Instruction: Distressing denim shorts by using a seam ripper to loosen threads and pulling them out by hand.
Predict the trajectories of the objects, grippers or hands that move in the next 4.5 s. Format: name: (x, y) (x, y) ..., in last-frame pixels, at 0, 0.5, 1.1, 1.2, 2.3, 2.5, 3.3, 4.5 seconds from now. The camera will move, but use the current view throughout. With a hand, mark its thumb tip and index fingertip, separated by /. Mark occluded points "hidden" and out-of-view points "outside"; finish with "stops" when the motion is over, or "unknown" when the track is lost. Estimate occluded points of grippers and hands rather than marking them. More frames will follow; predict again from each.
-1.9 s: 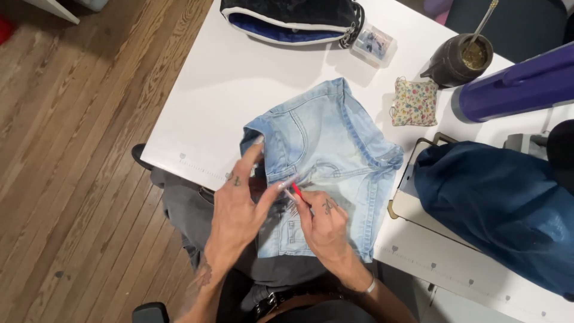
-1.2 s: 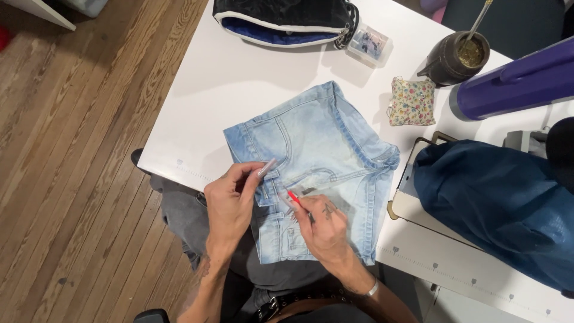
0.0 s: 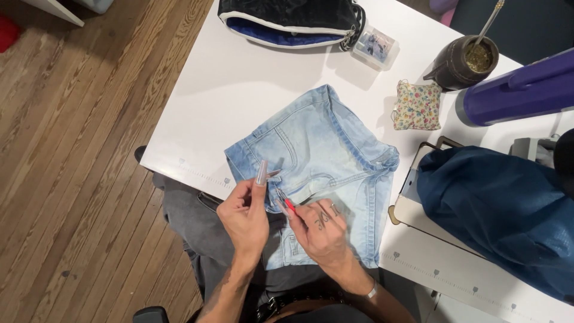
light blue denim shorts: (320, 178) (319, 177) (320, 178) (320, 177) (320, 178) (321, 180) (308, 184) (311, 202)
red seam ripper: (291, 205) (288, 206) (293, 203) (294, 202) (289, 200) (285, 195) (340, 177) (236, 191)
left hand: (261, 178)/(267, 189) (259, 182)/(265, 179) (261, 185)/(267, 180) (263, 184)/(269, 182) (272, 186)/(262, 168) (271, 187)/(262, 163) (256, 185)/(218, 166) (273, 230)/(278, 219)
right hand: (286, 210)/(297, 211) (289, 214)/(295, 210) (297, 205)/(302, 206) (297, 205)/(303, 211) (284, 202)/(299, 216) (283, 198)/(292, 199) (329, 177)/(333, 173) (230, 194)/(222, 182)

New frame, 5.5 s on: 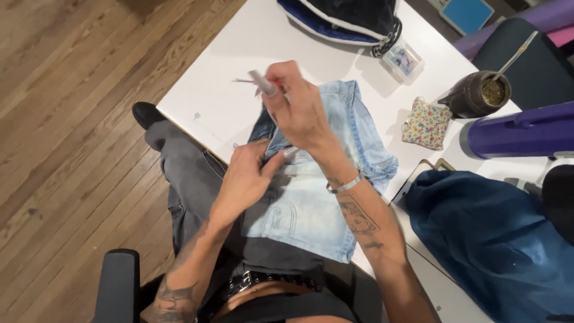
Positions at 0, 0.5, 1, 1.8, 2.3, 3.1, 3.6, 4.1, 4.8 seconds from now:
light blue denim shorts: (312, 175) (314, 190) (318, 180) (298, 161) (296, 155) (300, 151) (296, 145) (300, 152) (301, 155)
red seam ripper: (267, 85) (325, 132) (329, 138) (299, 112) (295, 113) (287, 130) (287, 131) (289, 140) (285, 138)
left hand: (286, 155)/(270, 169) (268, 136)/(275, 143) (266, 133)/(275, 145) (242, 115)/(250, 113) (262, 113)/(261, 140) (259, 117)/(267, 149) (258, 113)/(264, 146) (258, 117)/(269, 148) (254, 121)/(268, 147)
right hand: (268, 87)/(266, 84) (338, 129)/(324, 134) (337, 135)/(329, 147) (305, 110)/(294, 121) (302, 110)/(293, 125) (295, 123)/(294, 145) (292, 125)/(296, 146) (294, 131)/(297, 150) (288, 128)/(293, 146)

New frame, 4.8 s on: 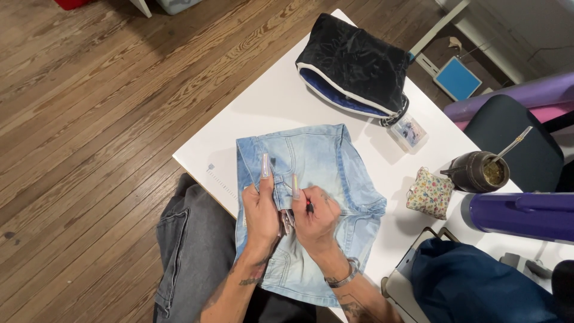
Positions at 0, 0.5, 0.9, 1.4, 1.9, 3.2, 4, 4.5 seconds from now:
light blue denim shorts: (308, 214) (306, 216) (308, 219) (315, 221) (313, 222) (317, 226) stops
red seam ripper: (294, 197) (298, 190) (313, 188) (307, 198) (302, 203) (299, 199) (299, 196) (310, 186)
left hand: (264, 176)/(275, 203) (270, 171)/(277, 198) (276, 174)/(281, 196) (271, 173)/(293, 178) (267, 175)/(283, 185) (273, 179)/(278, 207) (273, 177)/(273, 213) (282, 190)/(300, 216)
right hand: (299, 189)/(301, 206) (303, 183)/(304, 201) (318, 179)/(320, 203) (317, 193)/(319, 220) (308, 197)/(315, 229) (309, 195)/(314, 224) (307, 190)/(312, 221) (316, 175)/(317, 201)

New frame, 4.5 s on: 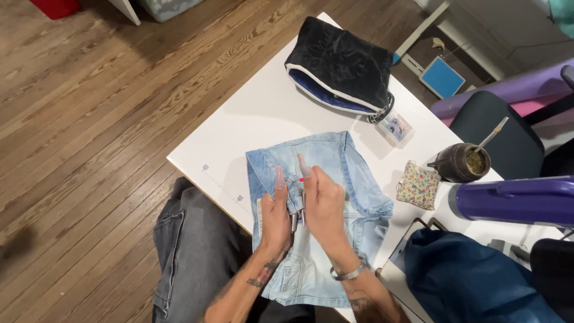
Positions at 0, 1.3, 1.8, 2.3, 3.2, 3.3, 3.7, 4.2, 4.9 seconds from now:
light blue denim shorts: (312, 218) (312, 218) (314, 217) (312, 218) (312, 217) (312, 217) (304, 213) (300, 212) (299, 211)
red seam ripper: (302, 179) (303, 188) (296, 192) (294, 194) (307, 180) (309, 184) (304, 180) (295, 187) (294, 186)
left hand: (276, 185)/(294, 210) (275, 180)/(281, 184) (269, 178)/(290, 182) (266, 169)/(288, 176) (286, 185)/(298, 196) (282, 187)/(296, 195) (268, 177)/(281, 180) (271, 179)/(260, 207) (268, 178)/(260, 207)
right hand: (308, 169)/(310, 194) (315, 182)/(316, 211) (302, 186)/(308, 214) (299, 187)/(305, 216) (315, 169)/(320, 198) (318, 175)/(319, 202) (313, 173)/(307, 197) (303, 179)/(299, 204) (303, 180)/(298, 203)

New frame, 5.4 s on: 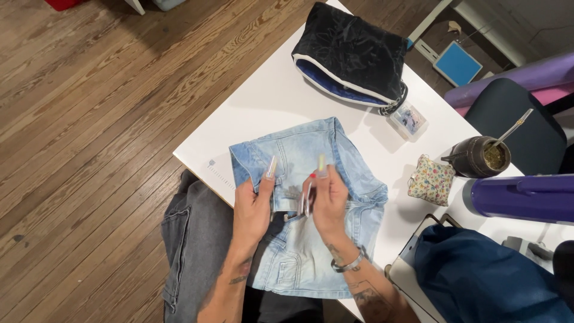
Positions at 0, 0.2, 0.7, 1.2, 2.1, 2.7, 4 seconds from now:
light blue denim shorts: (306, 209) (308, 212) (308, 212) (306, 213) (318, 208) stops
red seam ripper: (313, 176) (321, 169) (306, 179) (309, 175) (317, 179) (315, 180) (308, 199)
left hand: (266, 173)/(268, 202) (262, 208)/(255, 202) (254, 191)/(253, 194) (260, 188)/(260, 194) (287, 173)/(272, 191) (287, 172)/(272, 193) (285, 183)/(290, 202)
right hand: (323, 169)/(309, 191) (330, 164)/(317, 180) (297, 179)/(298, 168) (313, 178)/(313, 175) (325, 167)/(326, 188) (323, 171)/(325, 190) (302, 196)/(314, 209)

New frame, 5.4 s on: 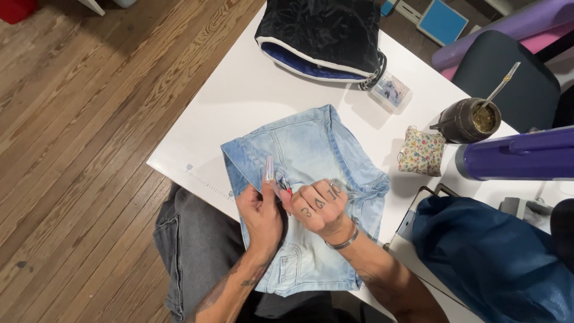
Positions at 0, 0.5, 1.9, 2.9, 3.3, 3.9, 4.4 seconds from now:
red seam ripper: (290, 191) (300, 179) (295, 183) stops
right hand: (287, 186)/(298, 202) (296, 176)/(304, 185) (295, 176)/(308, 202) (300, 178)/(310, 202) (297, 175)/(308, 200) (302, 178)/(310, 203) (297, 179)/(308, 203)

